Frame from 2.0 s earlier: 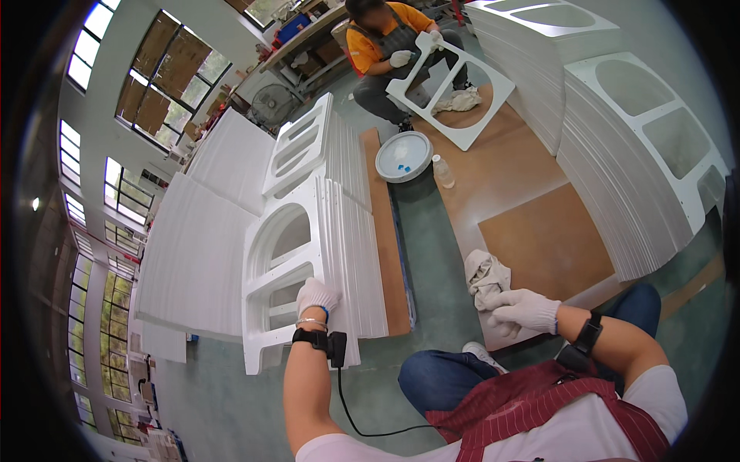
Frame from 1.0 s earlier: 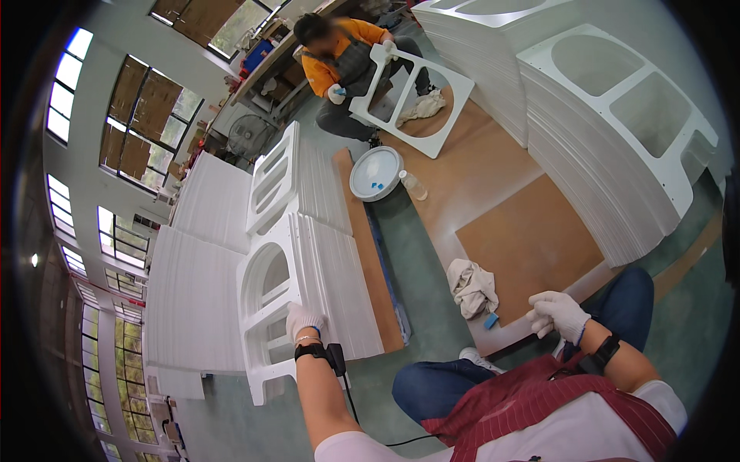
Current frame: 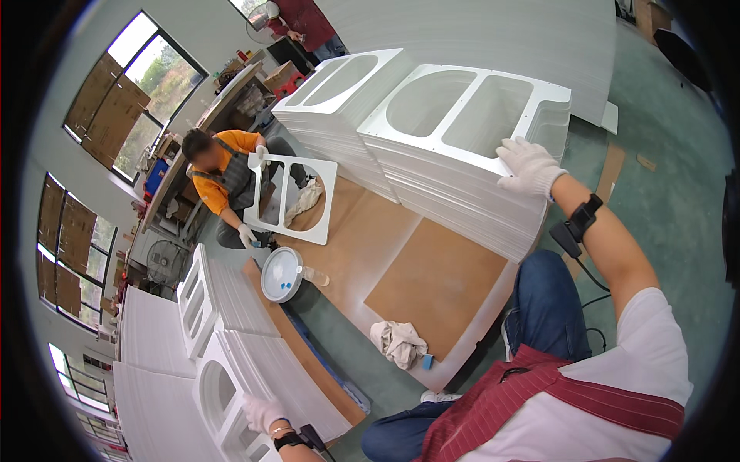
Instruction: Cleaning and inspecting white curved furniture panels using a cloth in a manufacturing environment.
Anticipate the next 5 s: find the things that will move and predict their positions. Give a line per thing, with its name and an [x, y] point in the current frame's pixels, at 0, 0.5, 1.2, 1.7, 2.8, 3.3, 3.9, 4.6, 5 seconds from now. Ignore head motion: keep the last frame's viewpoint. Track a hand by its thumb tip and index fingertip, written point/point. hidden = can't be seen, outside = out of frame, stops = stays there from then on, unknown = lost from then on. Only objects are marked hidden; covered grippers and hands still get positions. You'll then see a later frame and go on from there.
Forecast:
white furniture panel with arched and rectangular cutouts: [459, 106] [457, 127] [475, 195] [468, 222] [400, 243] [352, 258] [312, 264] [330, 290] [345, 276]
left hand: [278, 400]/[249, 397] [457, 318]/[438, 303] [475, 300]/[475, 290] [458, 339]/[453, 329] [384, 377]/[394, 372] [393, 371]/[409, 363] [404, 359]/[412, 359] [284, 393]/[310, 371] [308, 441]/[341, 413]
right hand: [507, 180]/[505, 154] [493, 231]/[498, 202] [578, 195]/[576, 175] [590, 209]/[586, 213] [575, 210]/[553, 223] [566, 204]/[527, 194] [526, 208]/[426, 308] [407, 438]/[405, 399] [425, 404]/[434, 371]

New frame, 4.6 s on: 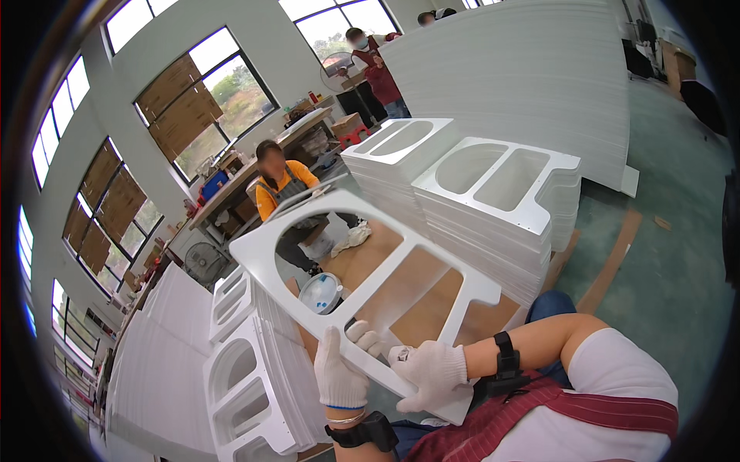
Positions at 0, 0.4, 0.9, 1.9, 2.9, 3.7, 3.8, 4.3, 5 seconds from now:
white furniture panel with arched and rectangular cutouts: [372, 281] [384, 273] [415, 345] [468, 329] [333, 315] [354, 307] [350, 308] [336, 304] [297, 301]
left hand: [321, 330]/[345, 322] [324, 376]/[358, 363] [357, 395]/[401, 373] [381, 404]/[415, 384] [294, 419]/[330, 430] [300, 393]/[328, 369] [304, 391]/[329, 373] [323, 376]/[348, 388] [386, 359]/[383, 347]
right hand: [403, 403]/[410, 372] [425, 378]/[438, 355] [421, 341]/[437, 321] [306, 236]/[315, 225] [479, 223]/[476, 250] [510, 217]/[498, 232] [521, 209]/[505, 224] [463, 302]/[419, 292] [357, 359]/[361, 357]

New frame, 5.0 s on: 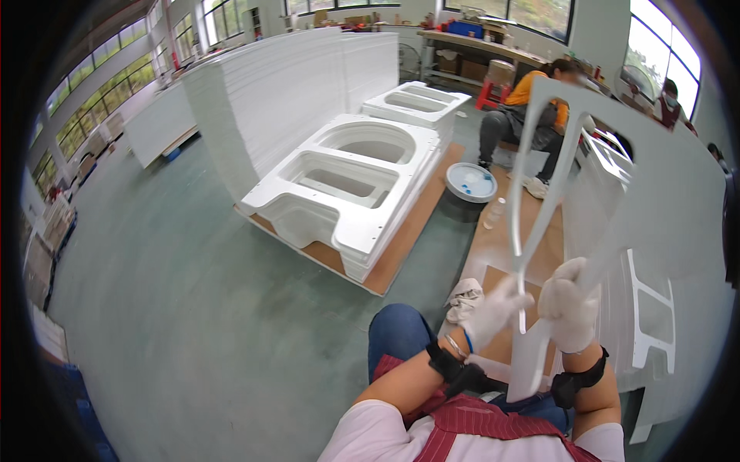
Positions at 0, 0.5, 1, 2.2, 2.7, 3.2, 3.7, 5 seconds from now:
white furniture panel with arched and rectangular cutouts: [555, 185] [506, 133] [372, 122] [360, 152] [356, 153] [365, 151] [365, 151] [372, 146]
left hand: [525, 295]/[526, 283] [506, 326]/[505, 304] [403, 239]/[411, 209] [363, 211]/[339, 197] [400, 192]/[387, 190] [398, 199]/[385, 190] [405, 190]/[383, 190] [380, 227]/[367, 188]
right hand: [559, 279]/[560, 281] [458, 286]/[463, 248] [540, 312]/[547, 280] [535, 335]/[539, 318] [549, 351]/[553, 337] [539, 352]/[543, 339] [537, 352]/[540, 340] [543, 351]/[547, 340]

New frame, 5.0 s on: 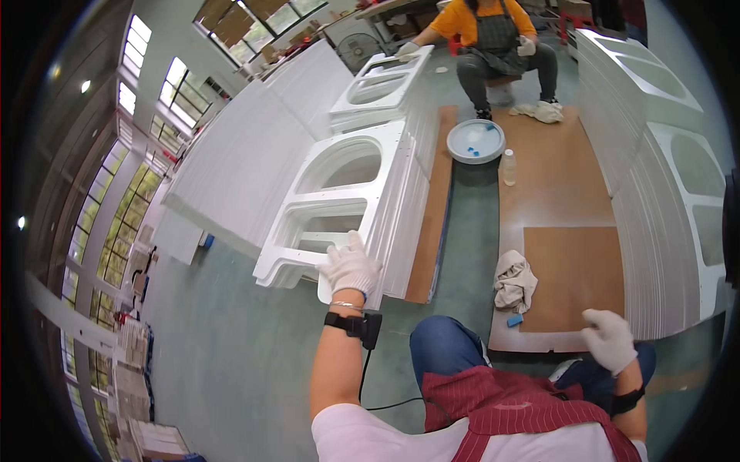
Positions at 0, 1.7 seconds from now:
white furniture panel with arched and rectangular cutouts: [330, 194] [328, 169]
left hand: [374, 266]/[346, 235] [495, 263]/[493, 252]
right hand: [588, 333]/[591, 317] [691, 286]/[699, 251]

